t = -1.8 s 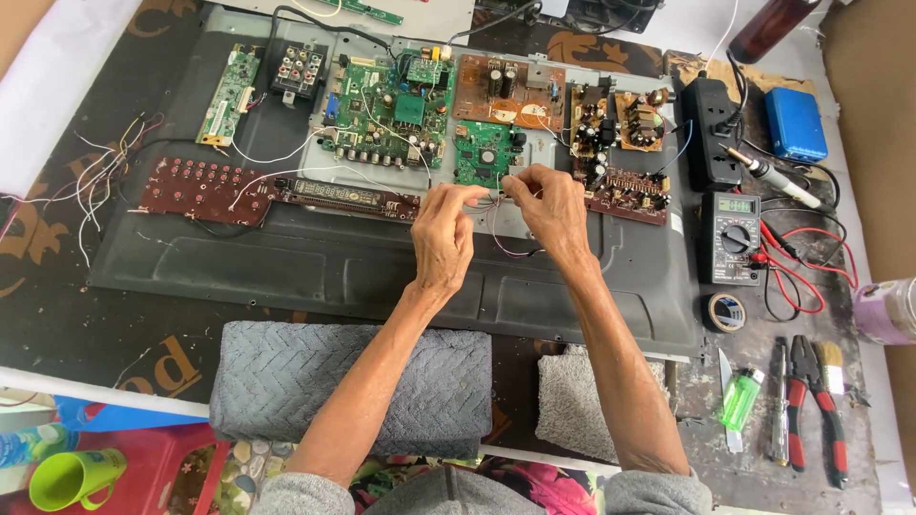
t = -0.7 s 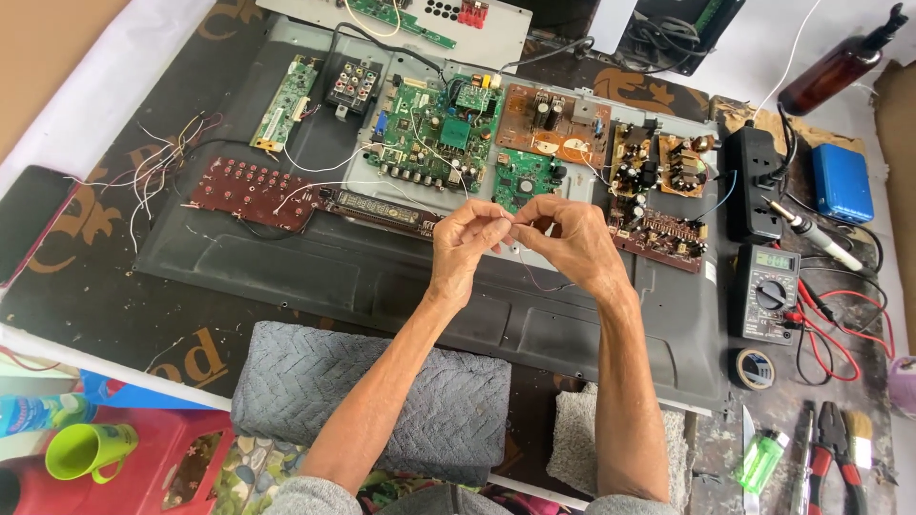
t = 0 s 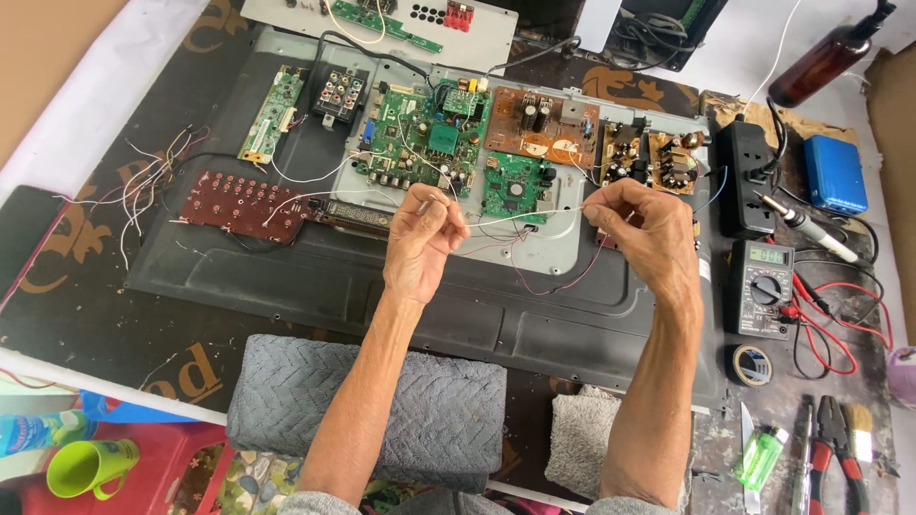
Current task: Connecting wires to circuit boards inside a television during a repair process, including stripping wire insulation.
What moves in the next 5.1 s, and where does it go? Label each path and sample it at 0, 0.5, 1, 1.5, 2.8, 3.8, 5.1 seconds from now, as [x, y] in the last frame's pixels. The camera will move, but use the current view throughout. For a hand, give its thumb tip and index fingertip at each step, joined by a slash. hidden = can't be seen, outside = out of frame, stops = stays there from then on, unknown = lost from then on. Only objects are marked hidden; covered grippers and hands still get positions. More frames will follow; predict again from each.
short white wire: [521, 216] [535, 210] [499, 202] [480, 201] [479, 258] [479, 267] [488, 267]
translucent glue stick stub: hidden hidden hidden hidden hidden [599, 213] [631, 160]
left hand: [443, 203]/[441, 201] [473, 215]/[476, 216] [465, 211]/[446, 179] [464, 207]/[466, 203] [474, 214]/[475, 213] [483, 223]/[489, 224] [493, 227]/[496, 228]
right hand: [583, 213]/[586, 214] [601, 177]/[600, 184] [532, 195]/[541, 197] [524, 195]/[526, 190] [766, 371]/[766, 368] [607, 216]/[603, 213] [618, 173]/[638, 159]

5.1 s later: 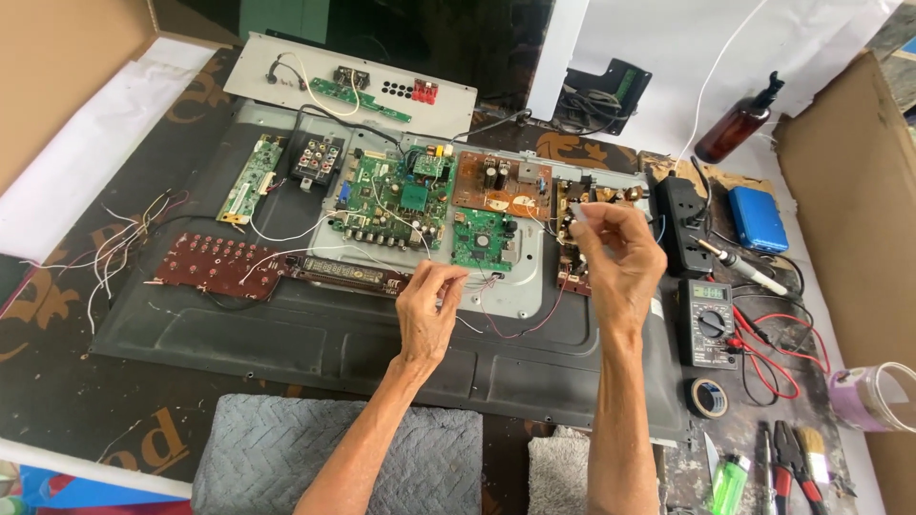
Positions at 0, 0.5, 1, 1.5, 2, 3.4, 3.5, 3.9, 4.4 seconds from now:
short white wire: [461, 313] [462, 316] [463, 320] [463, 321] [461, 317] [446, 310] [445, 311] [437, 309] [457, 322]
translucent glue stick stub: [578, 213] [724, 211] [746, 215] [595, 225] [466, 270] [512, 263] [495, 274] [466, 297] [474, 298]
left hand: [464, 276]/[466, 277] [465, 280]/[468, 279] [463, 281]/[468, 280] [460, 278]/[464, 280] [460, 278]/[462, 279] [440, 267]/[443, 264] [434, 266]/[437, 264] [425, 262]/[427, 261] [455, 277]/[460, 280]
right hand: [569, 224]/[584, 212] [715, 220]/[724, 210] [731, 228]/[731, 231] [600, 237]/[605, 229] [473, 276]/[477, 268] [521, 273]/[520, 264] [504, 278]/[501, 271] [474, 302]/[472, 298] [485, 299]/[479, 294]

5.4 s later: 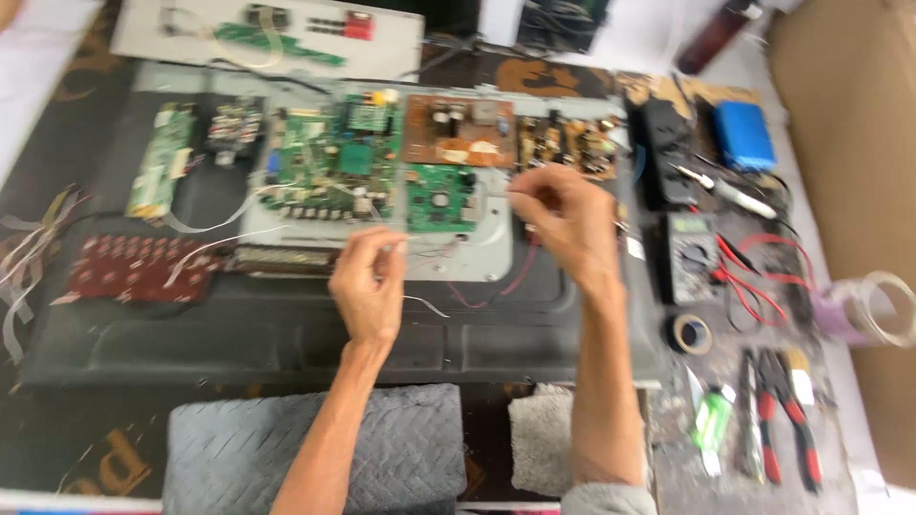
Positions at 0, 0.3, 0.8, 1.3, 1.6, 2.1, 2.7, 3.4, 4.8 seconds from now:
short white wire: [412, 298] [401, 299] [390, 291] [391, 293] [389, 293] [410, 307] [404, 307] [404, 319] [390, 333]
translucent glue stick stub: [502, 193] [470, 210] [460, 186] [437, 241] [435, 238] [431, 239] [477, 195] [462, 210] [403, 254]
left hand: [400, 240]/[406, 237] [402, 236]/[404, 235] [408, 238]/[400, 233] [409, 238]/[398, 235] [408, 239]/[402, 237] [417, 242]/[416, 239] [401, 237]/[401, 234] [403, 237]/[402, 236] [402, 259]/[407, 250]
right hand: [509, 201]/[513, 191] [481, 218]/[485, 207] [459, 227]/[462, 237] [441, 234]/[453, 241] [438, 244]/[454, 245] [443, 242]/[442, 233] [489, 202]/[487, 192] [470, 211]/[474, 205] [451, 293]/[452, 288]

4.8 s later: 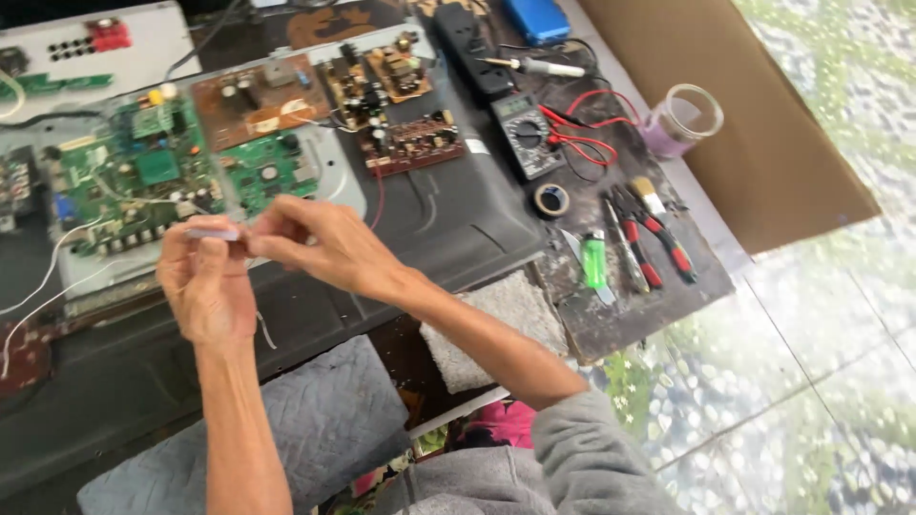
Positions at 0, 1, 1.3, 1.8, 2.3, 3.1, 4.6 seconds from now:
short white wire: [262, 320] [253, 346] [251, 354] stops
translucent glue stick stub: [213, 233] [284, 244] [228, 226] [199, 226] [194, 194] [214, 202] [224, 202]
green lighter: [594, 260] [351, 227] [214, 210] [213, 226] [221, 230] [212, 241] [222, 243]
left hand: [212, 237]/[220, 229] [295, 249]/[297, 238] [235, 233]/[240, 220] [213, 230]/[218, 224] [227, 233]/[224, 204] [229, 227]/[244, 218] [253, 229]/[257, 238]
right hand: [262, 243]/[271, 241] [354, 207]/[362, 180] [229, 213]/[216, 165] [216, 235]/[188, 226] [205, 200]/[207, 185] [224, 198]/[231, 187] [229, 199]/[236, 190]

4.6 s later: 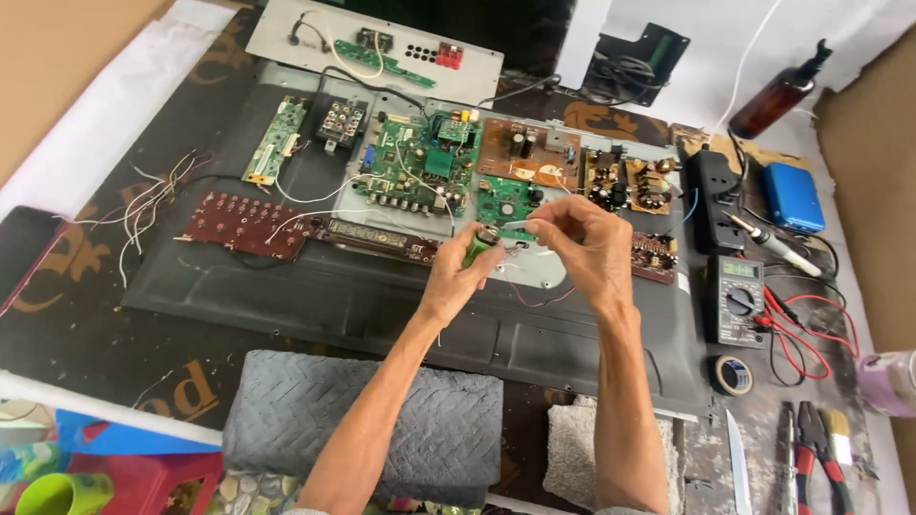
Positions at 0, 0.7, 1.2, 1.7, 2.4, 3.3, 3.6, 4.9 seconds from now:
short white wire: [439, 339] [439, 339] [439, 339] [439, 339] [439, 339] [492, 252] [461, 261] hidden
translucent glue stick stub: [517, 225] [498, 233] [500, 232] [509, 227] [644, 192] [615, 192] [594, 192] hidden
green lighter: [479, 246] [474, 254] [477, 256] [477, 251] [575, 354] [555, 393] stops
left hand: [503, 249]/[498, 255] [497, 252]/[480, 274] [500, 256]/[486, 273] [506, 253]/[494, 258] [578, 345]/[581, 345] [483, 253]/[485, 253] [476, 214]/[479, 217] [465, 171]/[468, 171]
right hand: [523, 225]/[531, 221] [507, 230]/[517, 229] [508, 227]/[518, 230] [520, 216]/[528, 224] [664, 188]/[661, 201] [630, 184]/[632, 198] [607, 184]/[613, 193] [517, 158]/[522, 155]

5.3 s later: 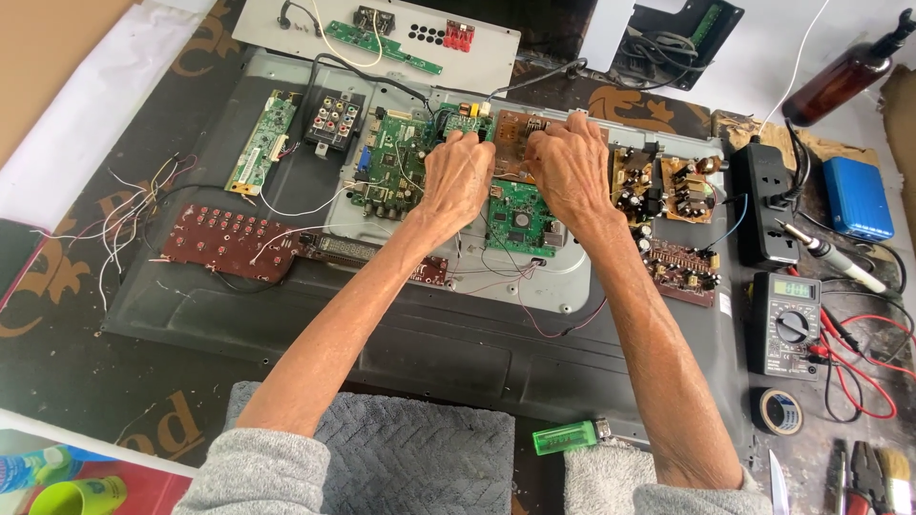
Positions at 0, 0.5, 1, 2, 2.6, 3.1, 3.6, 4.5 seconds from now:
left hand: [476, 171]/[480, 174] [495, 169]/[496, 164] [500, 161]/[495, 165] [503, 163]/[495, 163] [501, 160]/[494, 164] [492, 155]/[491, 164] [490, 155]/[491, 164] [503, 157]/[509, 158]
right hand: [527, 165]/[536, 161] [529, 167]/[532, 162] [535, 175]/[529, 170] [529, 169]/[528, 166] [531, 166]/[534, 162] [522, 161]/[547, 164] [521, 169]/[542, 166] [777, 92]/[750, 124]

